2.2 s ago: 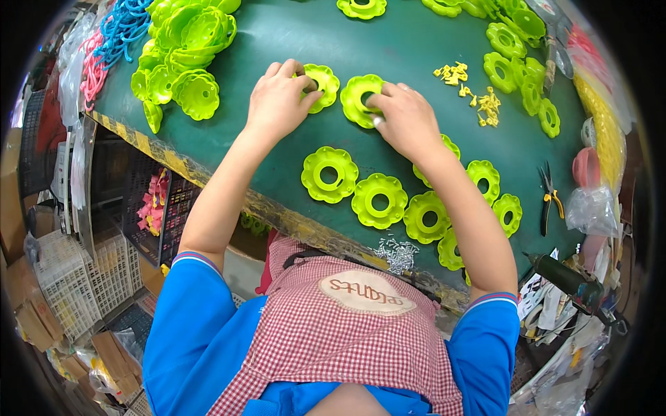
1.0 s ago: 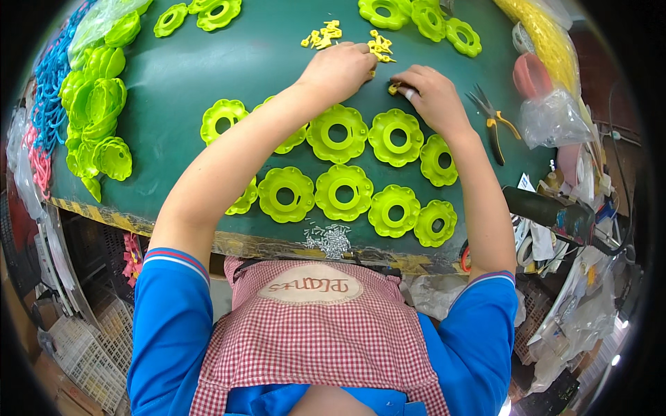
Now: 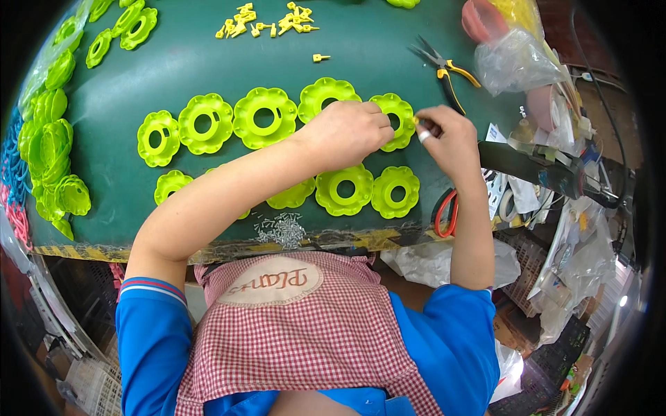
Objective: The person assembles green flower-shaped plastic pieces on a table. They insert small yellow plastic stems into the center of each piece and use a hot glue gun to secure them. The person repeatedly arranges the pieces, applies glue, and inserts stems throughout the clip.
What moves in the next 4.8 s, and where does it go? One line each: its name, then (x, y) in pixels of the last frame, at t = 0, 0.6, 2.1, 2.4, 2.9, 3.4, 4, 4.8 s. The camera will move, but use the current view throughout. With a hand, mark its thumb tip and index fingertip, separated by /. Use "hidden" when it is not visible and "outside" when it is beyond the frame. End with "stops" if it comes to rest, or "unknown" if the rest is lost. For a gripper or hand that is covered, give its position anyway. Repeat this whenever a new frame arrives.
small yellow plastic stem: (416, 121) (397, 129) hidden hidden (409, 130) hidden hidden hidden
small yellow plastic stem: (319, 57) (319, 57) (319, 57) (316, 57) (336, 54) (295, 112) (301, 110) (309, 108)
small yellow plastic stem: hidden hidden hidden hidden (300, 48) (272, 131) (237, 136) (225, 114)
left hand: (369, 142)/(375, 135) (368, 132)/(372, 120) (334, 124)/(348, 103) (279, 30)/(271, 26) (291, 49)/(296, 43) (271, 136)/(269, 127) (227, 148)/(228, 141) (219, 45)/(215, 42)
right hand: (419, 126)/(419, 116) (399, 133)/(399, 119) (372, 98)/(365, 86) (323, 55)/(315, 46) (342, 55)/(335, 44) (304, 111)/(300, 102) (245, 144)/(247, 129) (263, 44)/(275, 39)

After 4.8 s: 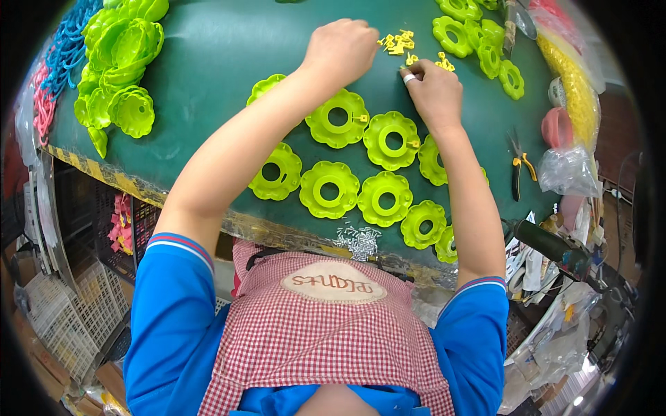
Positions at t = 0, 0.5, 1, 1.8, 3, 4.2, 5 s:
small yellow plastic stem: (404, 69) (373, 95) (314, 119) (303, 102) stops
small yellow plastic stem: (379, 43) hidden hidden (289, 125) hidden (292, 177) (292, 177)
small yellow plastic stem: hidden hidden hidden hidden hidden (412, 89) (390, 156)
small yellow plastic stem: hidden hidden hidden hidden hidden (359, 65) (390, 79)
left hand: (368, 49)/(364, 44) (347, 86)/(354, 80) (296, 127)/(299, 117) (292, 135)/(290, 128) (274, 190)/(293, 175) (353, 68)/(351, 63) (377, 80)/(371, 76)
right hand: (402, 71)/(410, 72) (378, 91)/(374, 89) (315, 123)/(312, 115) (298, 139)/(297, 122) (334, 154)/(330, 145) (419, 92)/(418, 83) (392, 163)/(396, 153)

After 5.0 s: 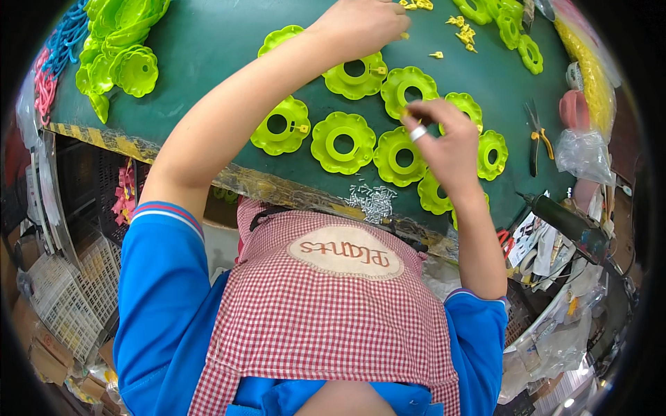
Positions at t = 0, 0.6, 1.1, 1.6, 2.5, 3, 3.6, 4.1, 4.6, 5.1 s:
small yellow plastic stem: (406, 110) (352, 160) hidden hidden (364, 157) stops
small yellow plastic stem: (404, 35) (408, 111) (405, 185) (421, 158) stops
small yellow plastic stem: (437, 54) (437, 54) (437, 54) (437, 54) (449, 59) (449, 202) hidden hidden hidden hidden
left hand: (390, 37)/(383, 33) (341, 162)/(342, 154) (381, 190)/(392, 182) (393, 172)/(416, 156) (393, 6)/(390, 2) (423, 207)/(430, 199) (458, 231)/(477, 218) (452, 221)/(466, 216) (449, 216)/(466, 211) (443, 212)/(465, 213)
right hand: (407, 119)/(411, 109) (366, 164)/(370, 157) (401, 194)/(406, 180) (427, 167)/(426, 155) (449, 62)/(452, 54) (446, 209)/(452, 203) (457, 233)/(465, 229) (469, 225)/(474, 217) (461, 219)/(466, 219) (589, 239)/(593, 236)

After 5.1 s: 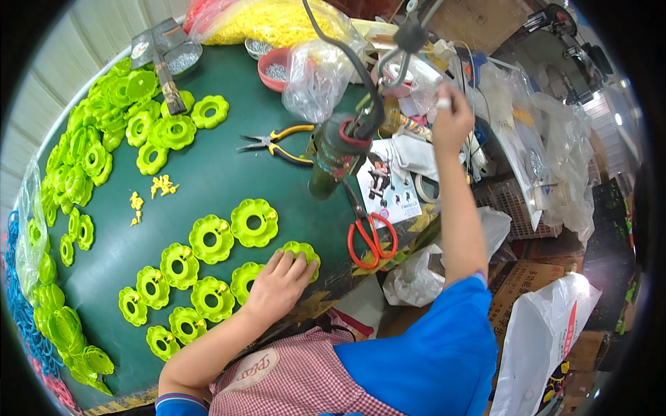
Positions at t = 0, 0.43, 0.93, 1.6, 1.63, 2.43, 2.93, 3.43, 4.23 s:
white tissue roll: hidden (426, 71) (450, 73) (374, 221) (371, 225) (458, 60) (430, 75) (431, 81) (431, 81)
white tissue sheet: hidden hidden hidden (298, 215) (293, 218) (241, 295) (229, 284) (238, 289) (238, 312)
left hand: (298, 283)/(315, 262) (300, 280)/(319, 259) (308, 278)/(326, 257) (257, 216)/(274, 197) (242, 212)/(265, 190) (176, 273)/(195, 251) (166, 270)/(183, 252) (174, 289)/(182, 265) (212, 321)/(197, 315)
right hand: (439, 97)/(439, 87) (425, 80)/(436, 77) (461, 87)/(456, 88) (392, 255)/(341, 213) (387, 254)/(341, 213) (439, 61)/(470, 63) (415, 78)/(435, 66) (348, 250)/(338, 197) (283, 306)/(269, 285)

